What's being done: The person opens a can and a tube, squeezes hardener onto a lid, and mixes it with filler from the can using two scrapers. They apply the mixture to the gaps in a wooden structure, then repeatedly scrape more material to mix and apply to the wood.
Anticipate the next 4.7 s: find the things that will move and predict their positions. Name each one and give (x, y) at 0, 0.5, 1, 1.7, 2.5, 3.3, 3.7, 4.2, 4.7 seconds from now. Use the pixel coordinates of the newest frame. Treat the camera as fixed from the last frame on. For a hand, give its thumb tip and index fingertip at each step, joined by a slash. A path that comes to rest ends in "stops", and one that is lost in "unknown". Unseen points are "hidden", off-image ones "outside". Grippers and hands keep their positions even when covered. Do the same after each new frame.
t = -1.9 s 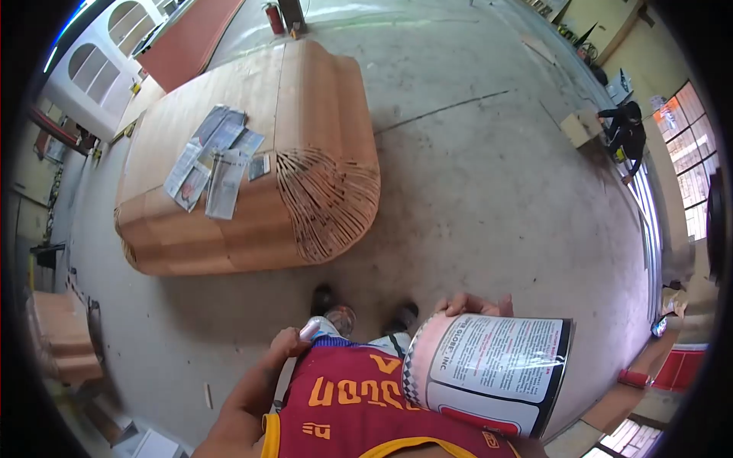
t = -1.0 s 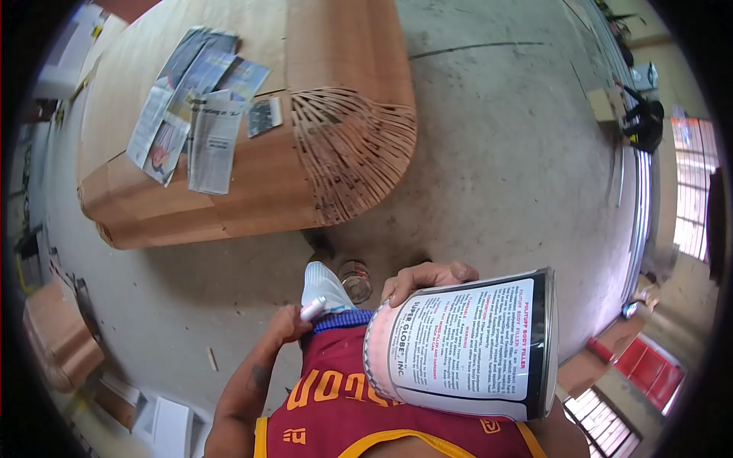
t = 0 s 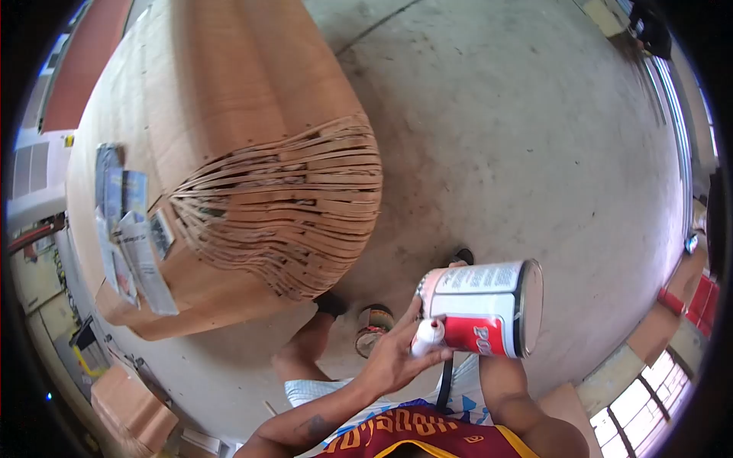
body filler can: (479, 309) (430, 246) (411, 230) stops
round metal can lid: (531, 308) (441, 238) (412, 234) stops
white hardener tube: (427, 337) (392, 234) (374, 248) hidden hidden (388, 294) (365, 340) (357, 344) (334, 330)
left hand: (446, 352)/(437, 316) (405, 236)/(405, 235) (384, 242)/(384, 241) (337, 332)/(330, 332) (348, 334)/(341, 332) (390, 305)/(389, 302) (374, 352)/(364, 339) (363, 346)/(367, 333) (340, 334)/(342, 326)
right hand: (464, 270)/(440, 280) (455, 235)/(438, 237) (454, 215)/(431, 211) (386, 282)/(385, 259) (409, 276)/(406, 253) (413, 303)/(418, 279) (377, 355)/(373, 338) (362, 356)/(360, 338) (410, 288)/(414, 273)

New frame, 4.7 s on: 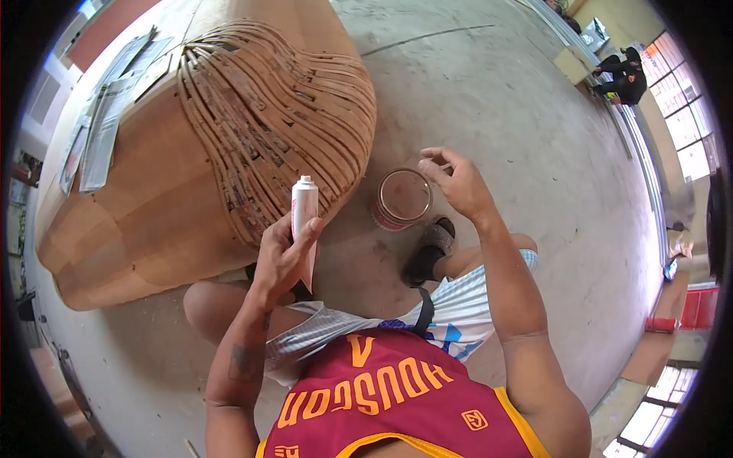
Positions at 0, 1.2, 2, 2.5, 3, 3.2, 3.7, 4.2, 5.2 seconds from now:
round metal can lid: (404, 195) (403, 193) (404, 194) (409, 195) (409, 195) (408, 194) (412, 183) (510, 149) (454, 203)
white hardener tube: (305, 223) (372, 207) (372, 207) (372, 211) (368, 210) (368, 212) (359, 221) (359, 245) (439, 236)
left hand: (316, 219)/(317, 230) (388, 209)/(379, 209) (386, 205)/(374, 200) (387, 212)/(384, 210) (383, 210)/(381, 208) (383, 212)/(382, 211) (372, 226)/(368, 227) (365, 248)/(358, 251) (441, 246)/(424, 245)
right hand: (426, 164)/(426, 156) (415, 184)/(423, 173) (417, 173)/(429, 169) (434, 183)/(435, 178) (432, 180)/(435, 179) (432, 181)/(437, 180) (438, 179)/(444, 174) (534, 164)/(536, 169) (471, 227)/(463, 232)

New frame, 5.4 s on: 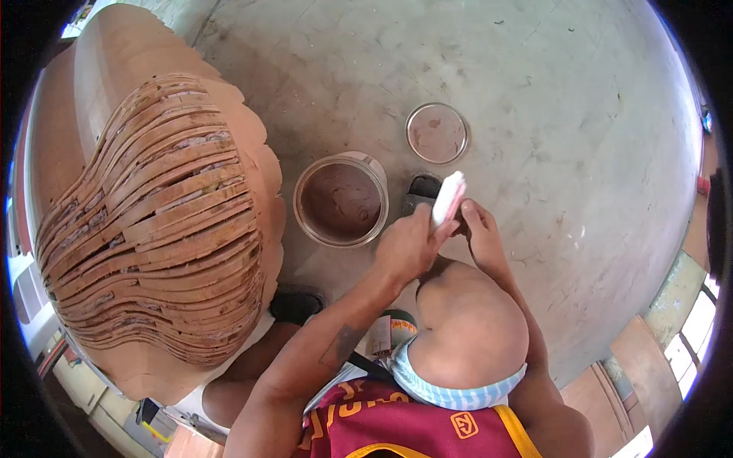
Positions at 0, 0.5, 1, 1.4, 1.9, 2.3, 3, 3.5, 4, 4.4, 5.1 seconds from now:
white hardener tube: (448, 202) (450, 171) (448, 190) (451, 156) (446, 161) (450, 158) (445, 165) (446, 169) (452, 177) (451, 176) (459, 173)
left hand: (453, 227)/(426, 224) (454, 199)/(436, 216) (453, 206)/(456, 233) (449, 170)/(456, 195) (444, 177)/(448, 195) (443, 170)/(450, 182) (441, 169)/(449, 182) (443, 171)/(450, 185) (446, 168)/(452, 178) (441, 160)/(448, 173) (447, 150)/(453, 166)
right hand: (467, 202)/(450, 212) (466, 160)/(448, 163) (463, 193)/(441, 211) (459, 174)/(446, 181) (457, 177)/(445, 183) (455, 177)/(445, 182) (450, 175)/(441, 184) (449, 170)/(439, 176) (453, 165)/(444, 173) (452, 162)/(443, 170) (455, 151)/(447, 156)

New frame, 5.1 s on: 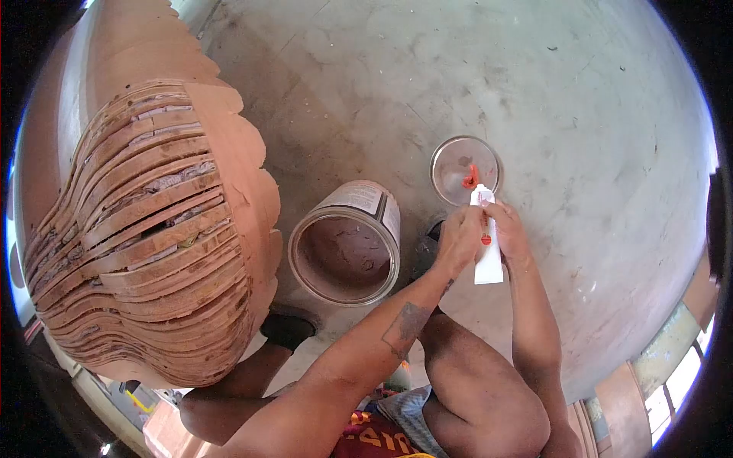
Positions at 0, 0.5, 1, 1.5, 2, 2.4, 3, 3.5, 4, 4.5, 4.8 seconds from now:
body filler can: (347, 245) (347, 245) (347, 245) (347, 245) (347, 245) (347, 245) (347, 245) (347, 245) (347, 245) (350, 241) (398, 171)
white hardener tube: (486, 232) (489, 235) (496, 231) (490, 210) (486, 219) (485, 222) (491, 230) (497, 228) (522, 230) (528, 222) (528, 222)
left hand: (477, 205)/(480, 222) (478, 198)/(483, 216) (484, 195)/(489, 208) (491, 215)/(485, 219) (492, 240)/(483, 232) (493, 243)/(486, 236) (492, 271)/(484, 271) (480, 285)/(475, 271) (319, 311)/(338, 292) (311, 267)/(339, 248) (362, 187)/(397, 186)
right hand: (486, 204)/(475, 208) (486, 197)/(474, 204) (493, 193)/(482, 199) (495, 194)/(486, 199) (490, 205)/(483, 200) (490, 207)/(482, 199) (501, 215)/(491, 207) (498, 225)/(509, 212) (522, 227)/(547, 216) (512, 218)/(540, 203) (498, 218)/(527, 201)

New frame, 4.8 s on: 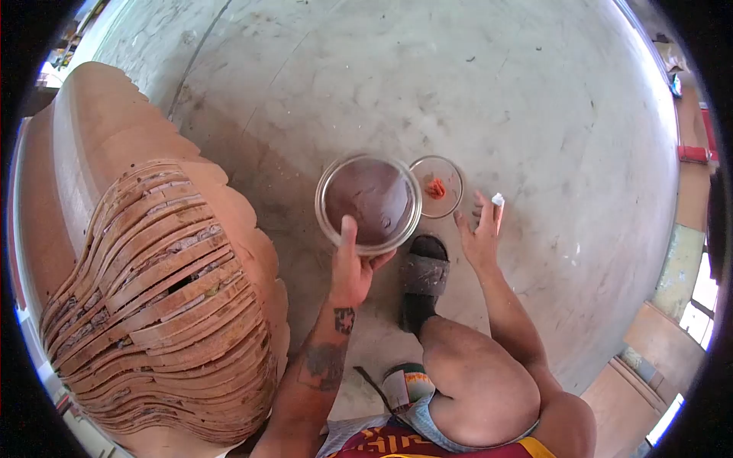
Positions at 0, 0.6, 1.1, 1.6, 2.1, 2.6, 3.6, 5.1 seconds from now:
body filler can: (368, 204) (386, 161) stops
metal scraper with pale handle: hidden (80, 403) (80, 403) (80, 403) (83, 408) (111, 443) (168, 405) (116, 191)
left hand: (343, 219)/(370, 215) (305, 443)/(317, 431) unknown
right hand: (460, 216)/(480, 194) (531, 255)/(538, 221) unknown

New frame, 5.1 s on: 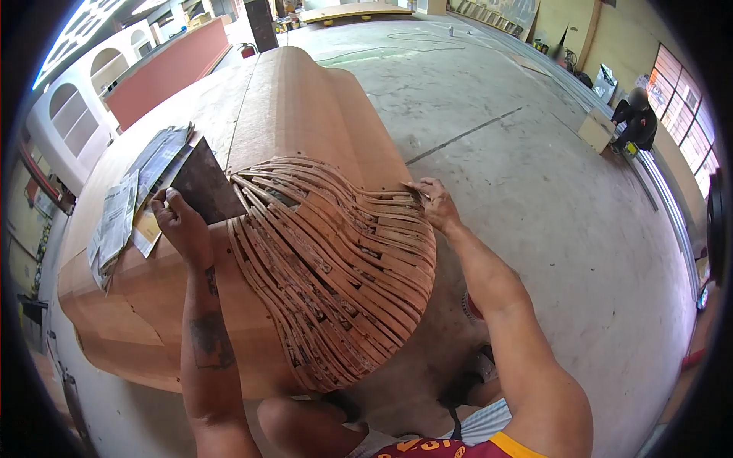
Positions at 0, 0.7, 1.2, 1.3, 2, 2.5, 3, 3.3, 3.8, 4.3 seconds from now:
metal scraper with pale handle: (415, 195) (425, 266) (442, 405) (436, 419) (423, 428) (407, 438) (403, 436) (410, 429) (617, 326) (547, 313)
dark metal scraper: (204, 185) (203, 184) (338, 339) (401, 397) (378, 425) (384, 416) (383, 417) (384, 408) (420, 398) (475, 339)
left hand: (169, 192)/(173, 191) (169, 192)/(170, 188) (291, 335)/(296, 329) (367, 391)/(368, 389) (385, 438)/(388, 418) (402, 439)/(406, 410) (400, 430)/(404, 411) (395, 432)/(397, 418) (418, 409)/(412, 401) (480, 340)/(467, 337)
right hand: (419, 194)/(412, 184) (426, 280)/(417, 263) (461, 411)/(441, 397) (458, 424)/(448, 423) (440, 432)/(424, 425) (420, 448)/(409, 431) (416, 445)/(408, 425) (418, 442)/(404, 423) (623, 331)/(624, 315) (551, 314)/(551, 307)

